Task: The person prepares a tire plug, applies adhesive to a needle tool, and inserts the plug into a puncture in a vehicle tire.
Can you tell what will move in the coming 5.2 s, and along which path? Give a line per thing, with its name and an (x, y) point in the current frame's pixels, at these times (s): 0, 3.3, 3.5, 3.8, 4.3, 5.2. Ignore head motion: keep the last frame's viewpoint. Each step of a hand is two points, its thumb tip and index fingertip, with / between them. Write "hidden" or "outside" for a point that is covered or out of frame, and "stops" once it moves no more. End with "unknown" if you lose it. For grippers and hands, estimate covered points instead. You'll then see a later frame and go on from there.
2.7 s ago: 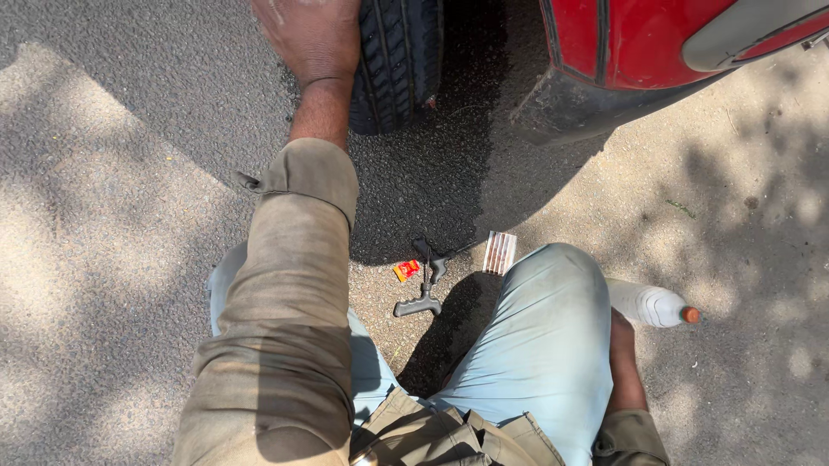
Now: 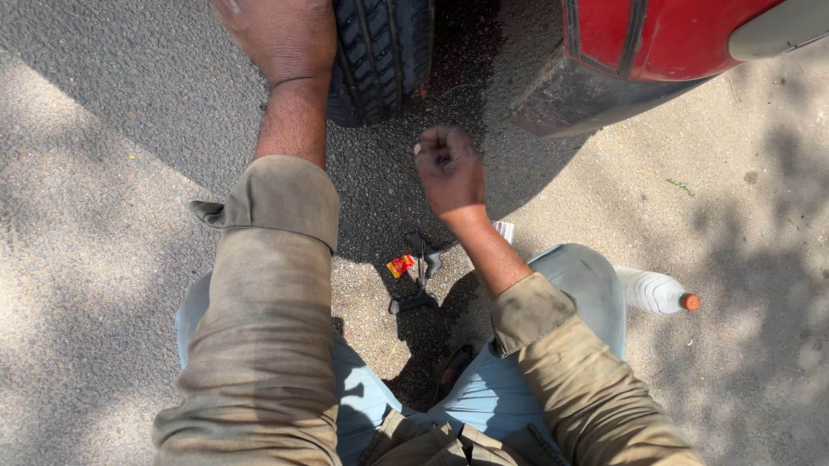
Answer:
right hand: (418, 148)/(421, 139) (473, 221)/(468, 199) (483, 249)/(485, 244) (523, 331)/(501, 309) (487, 186)/(482, 183) (489, 248)/(530, 243)

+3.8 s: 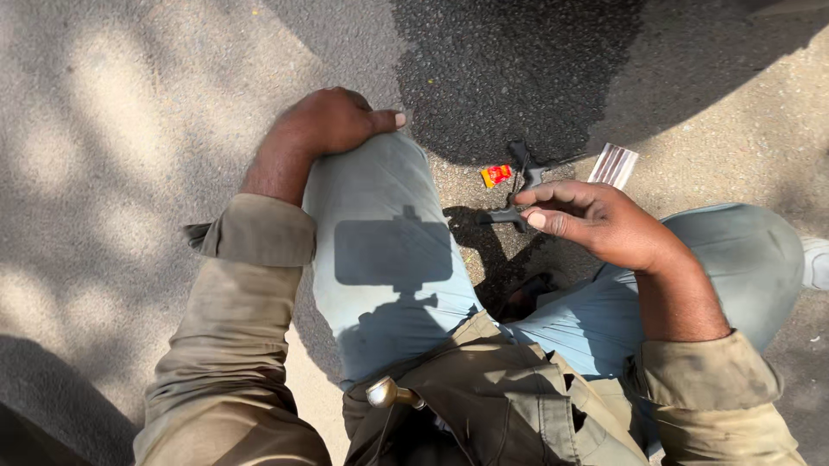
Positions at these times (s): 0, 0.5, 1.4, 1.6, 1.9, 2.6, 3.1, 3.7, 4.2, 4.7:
white card of tire plug strips: (613, 167) (613, 167) (555, 142) (556, 146) (553, 107) outside (517, 25) (484, 35) (484, 64) (463, 34)
left hand: (395, 122)/(367, 118) (436, 127)/(411, 110) (451, 135)/(428, 103) (454, 139)/(429, 108) (469, 119)/(444, 116) (457, 68)/(452, 78) (468, 84)/(467, 82) (448, 75)/(448, 83) (457, 88)/(457, 89) (420, 54)/(434, 58)
right hand: (535, 219)/(516, 198) (539, 87)/(534, 85) (528, 170)/(575, 171) (544, 171)/(576, 165) (548, 134)/(577, 125) (489, 92)/(504, 53) (498, 68)/(495, 70) (516, 47)/(509, 48) (480, 83)/(484, 86) (487, 83)/(491, 85)

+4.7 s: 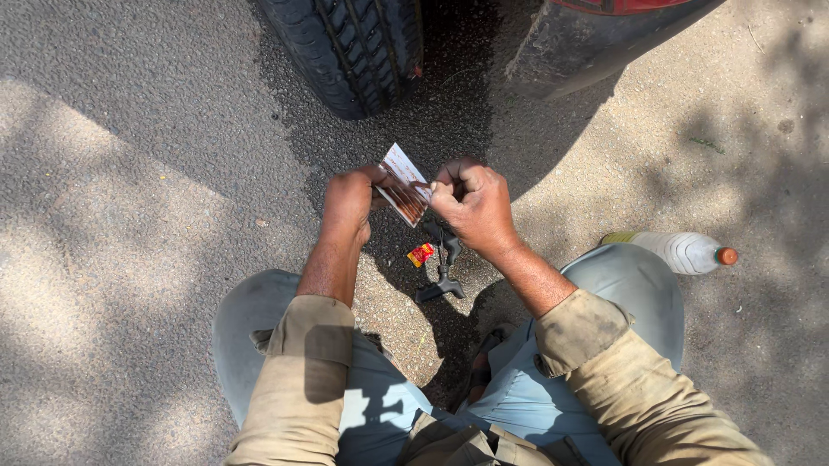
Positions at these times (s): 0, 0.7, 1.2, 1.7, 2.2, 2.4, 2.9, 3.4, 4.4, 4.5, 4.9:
white card of tire plug strips: (403, 184) (372, 190) (450, 220) (523, 244) stops
brown tire plug strip: (420, 188) (397, 209) (496, 147) (474, 184) (463, 170) (476, 159) hidden hidden hidden hidden hidden
gray T-handle needle tool: (439, 289) (439, 289) (439, 289) (439, 289) (443, 274) (450, 274) (415, 214) (451, 207) stops
left hand: (375, 173)/(388, 171) (347, 171)/(354, 177) (442, 191)/(432, 208) (421, 215)/(415, 218) (444, 258)/(424, 257) (446, 260)/(429, 262) (419, 192)/(417, 194) (461, 195)/(456, 192) (465, 198)/(464, 192) stops
right hand: (438, 186)/(442, 187) (407, 223)/(422, 223) (494, 181)/(501, 177) (489, 194)/(496, 194) (477, 152)/(484, 148) (486, 138)/(487, 136) (466, 140)/(458, 130) (474, 138)/(469, 139) (473, 142)/(464, 142) stops

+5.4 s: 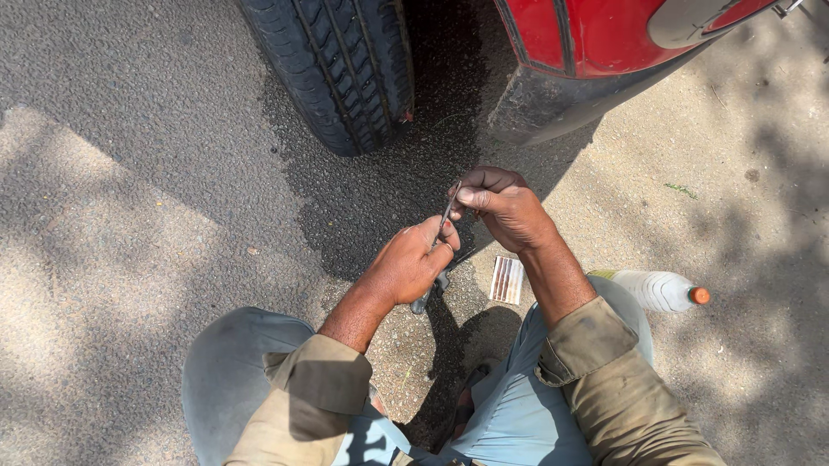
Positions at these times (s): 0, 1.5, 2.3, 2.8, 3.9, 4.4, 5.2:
brown tire plug strip: hidden (406, 159) (394, 146) (390, 156) (401, 175) stops
gray T-handle needle tool: (437, 246) (400, 246) (460, 227) (457, 233) (484, 218) (486, 218) (474, 213)
left hand: (451, 245)/(453, 241) (401, 198)/(407, 224) (380, 182)/(381, 186) (379, 191)/(382, 194) (386, 208)/(387, 215) (388, 206)/(388, 212) (383, 201)/(387, 203)
right hand: (463, 194)/(459, 193) (436, 207)/(453, 161) (438, 234)/(443, 217) (427, 234)/(429, 225) (448, 220)/(459, 206) (452, 219)/(460, 206) (444, 214)/(451, 197)

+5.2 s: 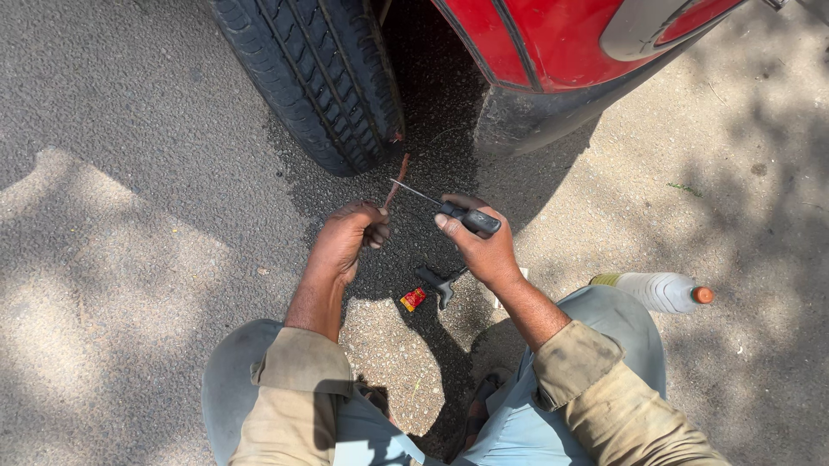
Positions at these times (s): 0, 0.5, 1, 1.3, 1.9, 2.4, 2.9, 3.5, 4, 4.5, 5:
brown tire plug strip: (396, 184) (404, 141) (400, 136) (400, 134) (400, 131) (401, 121) (394, 119) (403, 120) (405, 116) (406, 123) (406, 126)
gray T-handle needle tool: (469, 217) (445, 196) (440, 187) (439, 190) (439, 180) (434, 164) (420, 168) (398, 185) (389, 192) (380, 202) (376, 199)
left hand: (380, 213)/(385, 215) (355, 192)/(354, 194) (353, 193)/(351, 193) (330, 178)/(321, 175) (235, 8)/outside outside outside outside outside outside outside
right hand: (440, 220)/(447, 203) (427, 196)/(438, 170) (423, 185)/(431, 163) (422, 188)/(430, 163) (421, 177)/(429, 159) (417, 161)/(422, 143) (406, 163)/(412, 141) (398, 176)/(408, 146) (397, 195)/(407, 145) (398, 180)/(404, 144) (398, 181)/(403, 143)

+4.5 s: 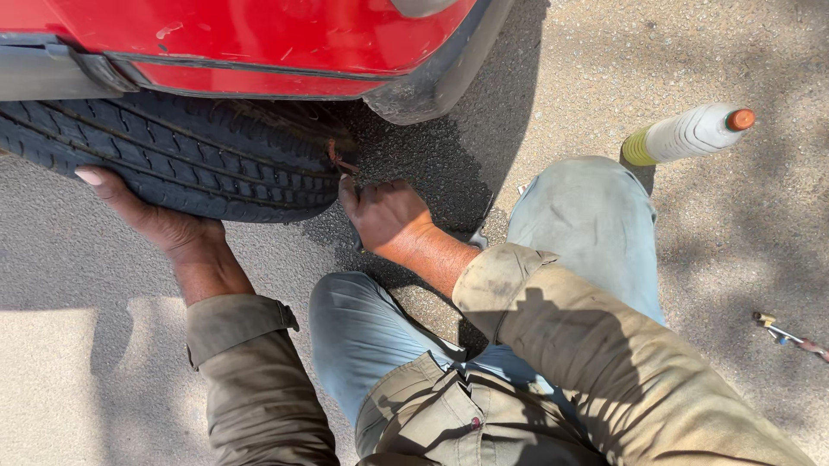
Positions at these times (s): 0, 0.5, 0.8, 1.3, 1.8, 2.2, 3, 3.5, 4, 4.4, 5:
gray T-handle needle tool: (360, 238) (356, 238) (354, 235) (353, 236) (349, 236) (350, 233) (346, 233) (342, 232) stops
left hand: (97, 191)/(101, 138) (103, 195)/(95, 155) (99, 193)/(88, 154) (100, 192)/(84, 152) (91, 189)/(79, 142) (92, 188)/(86, 137) (86, 187)/(81, 127) (86, 185)/(74, 127) (77, 183)/(70, 117) (73, 185)/(64, 125) (75, 189)/(61, 127)
right hand: (365, 210)/(350, 177) (365, 211)/(350, 176) (364, 208)/(349, 175) (361, 208)/(348, 175) (358, 208)/(345, 173) (356, 205)/(345, 172) (353, 203)/(343, 172) (351, 202)/(341, 169) (350, 202)/(340, 168) (352, 198)/(339, 166) (348, 195)/(339, 163)

